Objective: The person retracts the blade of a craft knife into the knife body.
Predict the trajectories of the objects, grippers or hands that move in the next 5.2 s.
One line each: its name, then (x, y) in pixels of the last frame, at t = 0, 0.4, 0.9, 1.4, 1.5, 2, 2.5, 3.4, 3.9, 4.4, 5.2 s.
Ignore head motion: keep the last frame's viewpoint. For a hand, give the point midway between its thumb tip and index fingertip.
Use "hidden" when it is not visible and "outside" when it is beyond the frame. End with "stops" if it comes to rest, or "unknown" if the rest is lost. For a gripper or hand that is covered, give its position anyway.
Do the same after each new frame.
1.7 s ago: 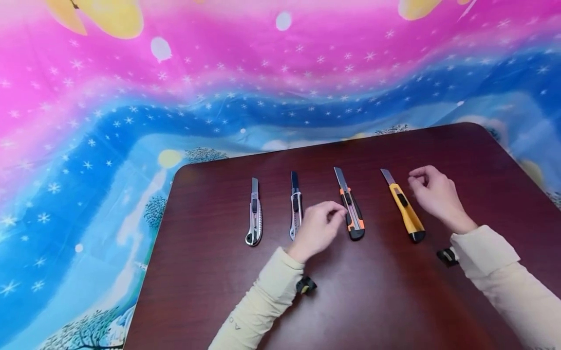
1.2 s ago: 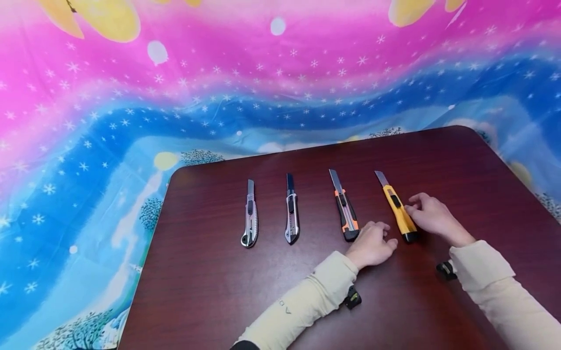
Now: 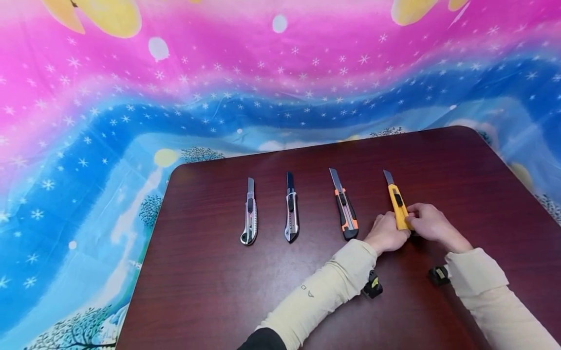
yellow craft knife: (399, 207) (393, 203) (366, 196) (331, 198) (326, 199) (309, 200) (303, 200) (300, 203) (297, 204) (297, 205) (293, 206)
left hand: (410, 229) (406, 223) (379, 219) (352, 223) (347, 224) (331, 227) (327, 231) (326, 234) stops
right hand: (411, 215) (404, 209) (374, 197) (342, 193) (337, 192) (322, 194) (316, 197) (313, 198) stops

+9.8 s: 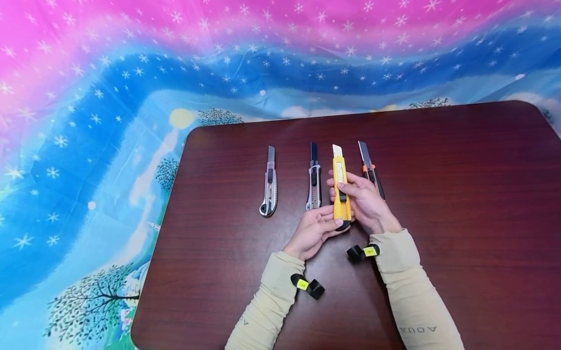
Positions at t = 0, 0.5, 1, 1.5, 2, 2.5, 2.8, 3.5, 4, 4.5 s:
yellow craft knife: (341, 190) (342, 191) (341, 189) (334, 185) (334, 186) (335, 186) (335, 186) (331, 185) stops
left hand: (348, 214) (349, 214) (348, 213) (341, 208) (341, 210) (340, 210) (340, 210) (338, 208) stops
right hand: (336, 178) (338, 179) (337, 179) (331, 178) (332, 178) (332, 179) (331, 178) (329, 180) (325, 180) (323, 180)

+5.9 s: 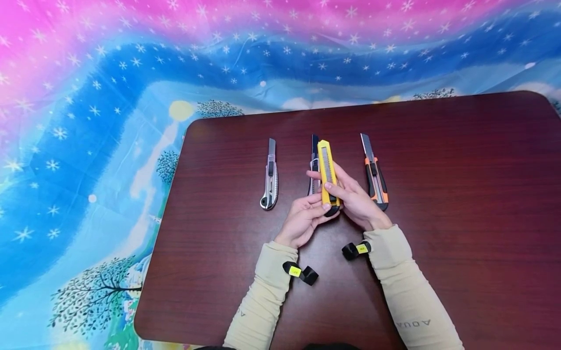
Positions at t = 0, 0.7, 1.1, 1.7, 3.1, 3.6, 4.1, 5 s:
yellow craft knife: (329, 178) (329, 177) (331, 176) (333, 177) (338, 177) (354, 172) (427, 174) (424, 182)
left hand: (335, 199) (335, 200) (337, 199) (337, 199) (341, 201) (346, 206) (364, 206) (382, 188)
right hand: (326, 170) (327, 172) (328, 173) (329, 179) (334, 183) (350, 177) (425, 175) (428, 184)

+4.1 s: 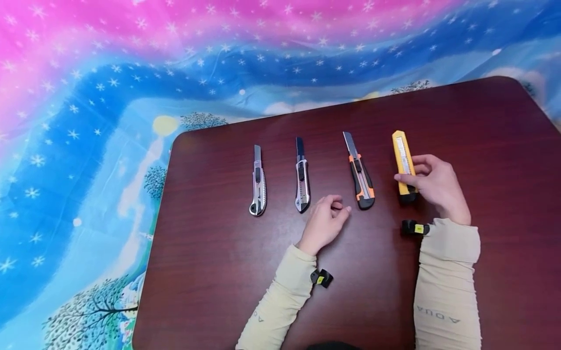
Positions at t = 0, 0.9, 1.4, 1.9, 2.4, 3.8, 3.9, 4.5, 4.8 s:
orange and black craft knife: (359, 173) (359, 173) (359, 173) (359, 173) (359, 173) (358, 171) (358, 170) (355, 163) (351, 168)
left hand: (349, 203) (365, 184) (368, 188) (370, 191) (370, 192) (372, 195) (370, 191) (366, 191) (362, 198)
right hand: (404, 168) (409, 176) (414, 172) (415, 172) (415, 173) (373, 166) (373, 165) (368, 158) (356, 160)

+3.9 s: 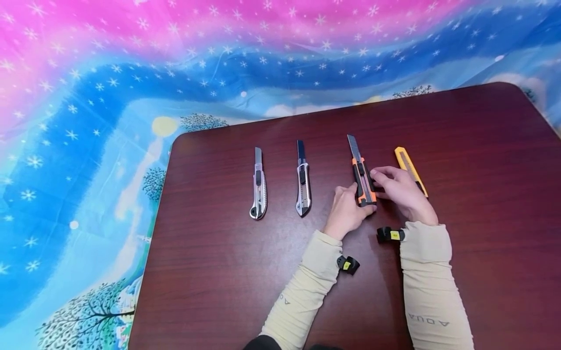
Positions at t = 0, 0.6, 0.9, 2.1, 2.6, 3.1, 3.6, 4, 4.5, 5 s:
orange and black craft knife: (362, 176) (355, 168) (352, 175) (350, 182) (349, 181) (349, 180) (350, 181) stops
left hand: (372, 196) (368, 195) (364, 203) (359, 210) stops
right hand: (375, 169) (370, 162) (358, 164) (347, 170) stops

